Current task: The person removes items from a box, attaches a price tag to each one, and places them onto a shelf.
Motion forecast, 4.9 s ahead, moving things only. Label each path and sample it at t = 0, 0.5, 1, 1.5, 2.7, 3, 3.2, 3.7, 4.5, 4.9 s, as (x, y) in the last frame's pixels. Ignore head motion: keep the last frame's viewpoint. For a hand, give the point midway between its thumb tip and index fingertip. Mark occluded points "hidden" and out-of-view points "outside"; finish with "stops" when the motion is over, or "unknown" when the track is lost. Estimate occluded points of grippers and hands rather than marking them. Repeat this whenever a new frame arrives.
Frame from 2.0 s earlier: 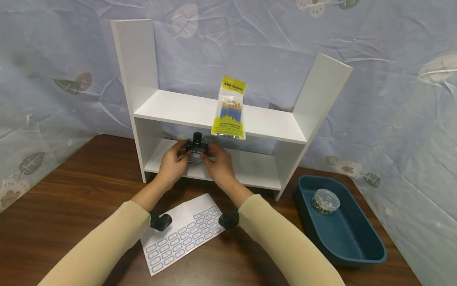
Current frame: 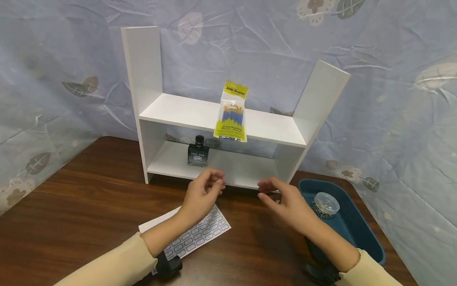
left hand: (223, 179) (247, 196) (265, 209) (282, 218) (309, 226) (311, 227) (311, 227) (314, 228) stops
right hand: (257, 191) (288, 199) (315, 201) (328, 204) (329, 197) (326, 196) (326, 196) (327, 199) (324, 198) (321, 195)

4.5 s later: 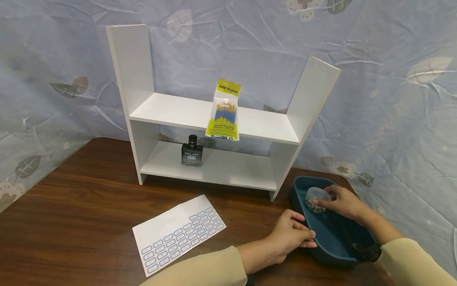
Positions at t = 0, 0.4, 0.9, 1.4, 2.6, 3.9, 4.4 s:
clear round jar of metal tacks: (317, 200) (316, 196) (320, 190) (316, 192) (270, 217) (236, 243) (233, 246)
left hand: (309, 226) (309, 226) (308, 225) (299, 229) (242, 208) (194, 206) (193, 210)
right hand: (319, 195) (316, 191) (320, 184) (315, 187) (269, 213) (235, 238) (231, 240)

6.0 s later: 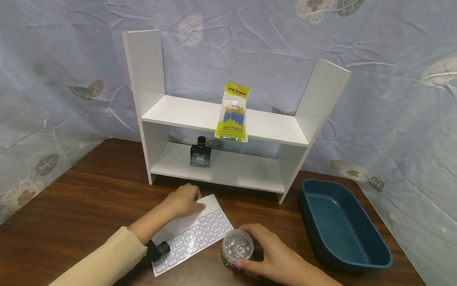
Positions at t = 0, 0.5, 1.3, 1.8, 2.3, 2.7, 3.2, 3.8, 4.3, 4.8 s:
white sheet of blue-bordered labels: (189, 233) (192, 224) (214, 204) (220, 208) (222, 213) (222, 211) (223, 213) (222, 218) (221, 222) (222, 224)
left hand: (201, 204) (208, 191) (230, 178) (238, 188) (239, 198) (237, 192) (242, 195) (240, 196) (243, 192) (244, 192)
right hand: (234, 245) (238, 235) (247, 202) (252, 200) (256, 197) (265, 189) (249, 200) stops

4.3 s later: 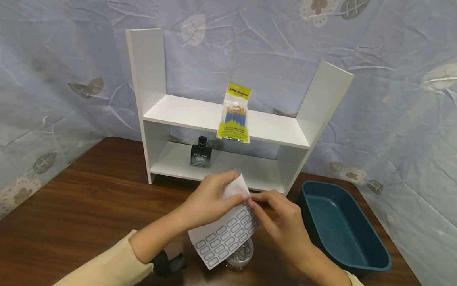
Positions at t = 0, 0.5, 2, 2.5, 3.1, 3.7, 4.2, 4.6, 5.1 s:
white sheet of blue-bordered labels: (224, 223) (224, 225) (220, 221) (211, 213) (182, 232) (181, 241) (181, 245) stops
small blue-bordered price label: hidden hidden (245, 205) (250, 205) (253, 214) (254, 223) (255, 229) (256, 236) (256, 242)
left hand: (245, 193) (245, 193) (242, 194) (224, 185) (201, 204) (192, 214) (192, 214) (204, 201) (229, 232)
right hand: (248, 202) (249, 202) (249, 206) (255, 206) (257, 215) (257, 223) (259, 230) (260, 238) (258, 244)

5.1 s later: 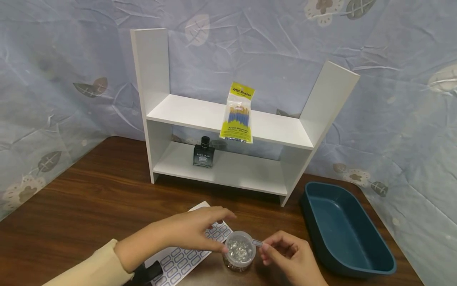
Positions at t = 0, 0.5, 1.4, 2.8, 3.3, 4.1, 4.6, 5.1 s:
small blue-bordered price label: (258, 243) (255, 253) (242, 272) (240, 270) stops
left hand: (232, 233) (239, 244) (238, 246) stops
right hand: (261, 246) (259, 255) (248, 274) (243, 272) (242, 272) (246, 271) (246, 272) (246, 262)

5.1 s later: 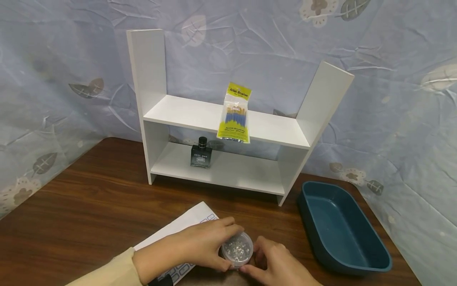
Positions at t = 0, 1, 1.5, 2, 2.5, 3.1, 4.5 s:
clear round jar of metal tacks: (237, 250) (239, 245) (248, 217) (252, 190) (252, 177) (252, 169) (251, 166)
small blue-bordered price label: (236, 268) (239, 263) (249, 233) (253, 203) (253, 188) hidden hidden
left hand: (237, 248) (240, 243) (245, 213) (248, 186) (248, 173) (247, 164) (248, 162)
right hand: (244, 261) (242, 243) (252, 216) (257, 190) (257, 177) (256, 168) (258, 166)

